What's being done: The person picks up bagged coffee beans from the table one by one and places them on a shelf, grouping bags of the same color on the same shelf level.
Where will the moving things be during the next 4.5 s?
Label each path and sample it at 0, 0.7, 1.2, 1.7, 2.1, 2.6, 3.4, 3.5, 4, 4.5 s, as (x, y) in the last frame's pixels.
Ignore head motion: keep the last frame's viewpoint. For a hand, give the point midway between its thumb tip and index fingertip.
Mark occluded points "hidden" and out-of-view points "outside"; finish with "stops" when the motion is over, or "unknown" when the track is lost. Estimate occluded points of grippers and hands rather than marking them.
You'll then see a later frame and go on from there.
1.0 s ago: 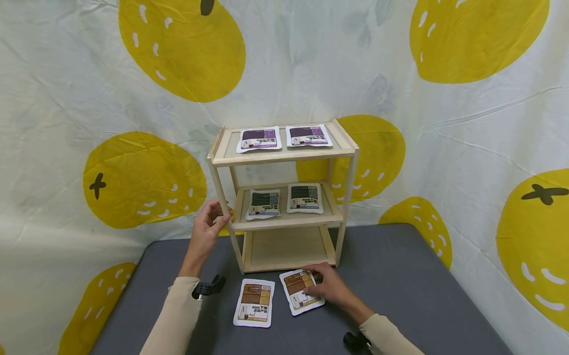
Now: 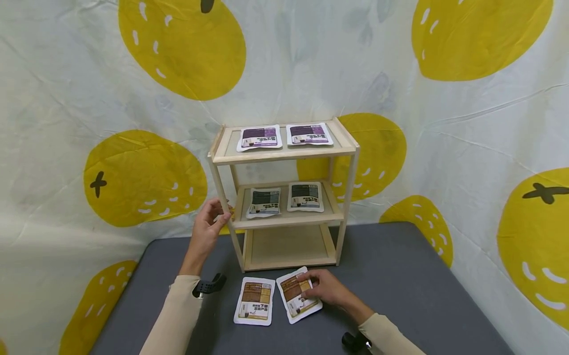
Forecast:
brown and white coffee bag: (299, 295) (297, 292) (299, 281) (301, 265) (302, 255) (301, 248) stops
right hand: (306, 291) (305, 287) (308, 277) (313, 264) (314, 256) (314, 250) (317, 244) (317, 244) (314, 245) (313, 248)

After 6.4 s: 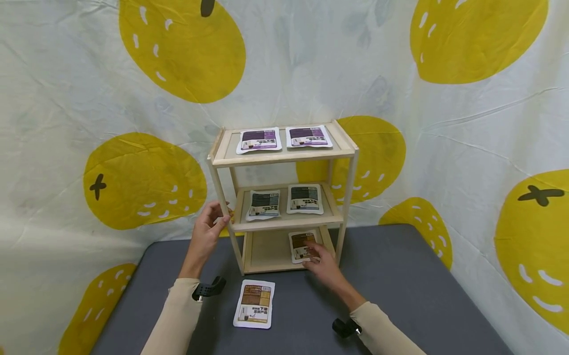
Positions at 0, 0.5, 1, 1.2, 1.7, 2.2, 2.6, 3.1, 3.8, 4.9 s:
brown and white coffee bag: (254, 304) (254, 304) (254, 304) (254, 304) (254, 304) (254, 304) (254, 304) (256, 303) (261, 304) (268, 304)
right hand: (310, 253) (298, 266) (286, 275) (284, 278) (279, 284) (272, 287) (265, 296) (263, 297) (266, 296) (276, 301)

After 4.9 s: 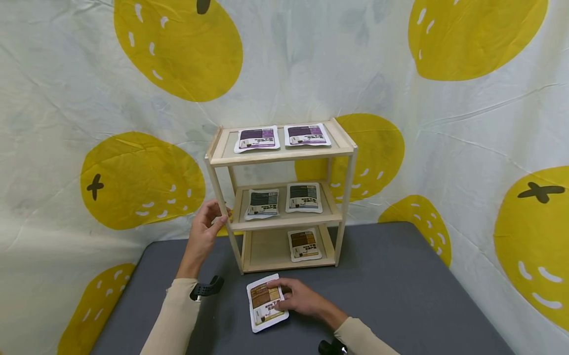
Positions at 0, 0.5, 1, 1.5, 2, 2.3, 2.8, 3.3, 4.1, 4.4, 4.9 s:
brown and white coffee bag: (268, 303) (271, 295) (270, 287) (273, 279) (274, 271) (273, 267) (272, 263) (271, 256) (271, 248) stops
right hand: (275, 300) (280, 293) (281, 285) (284, 277) (285, 271) (285, 267) (285, 263) (285, 258) (284, 247) stops

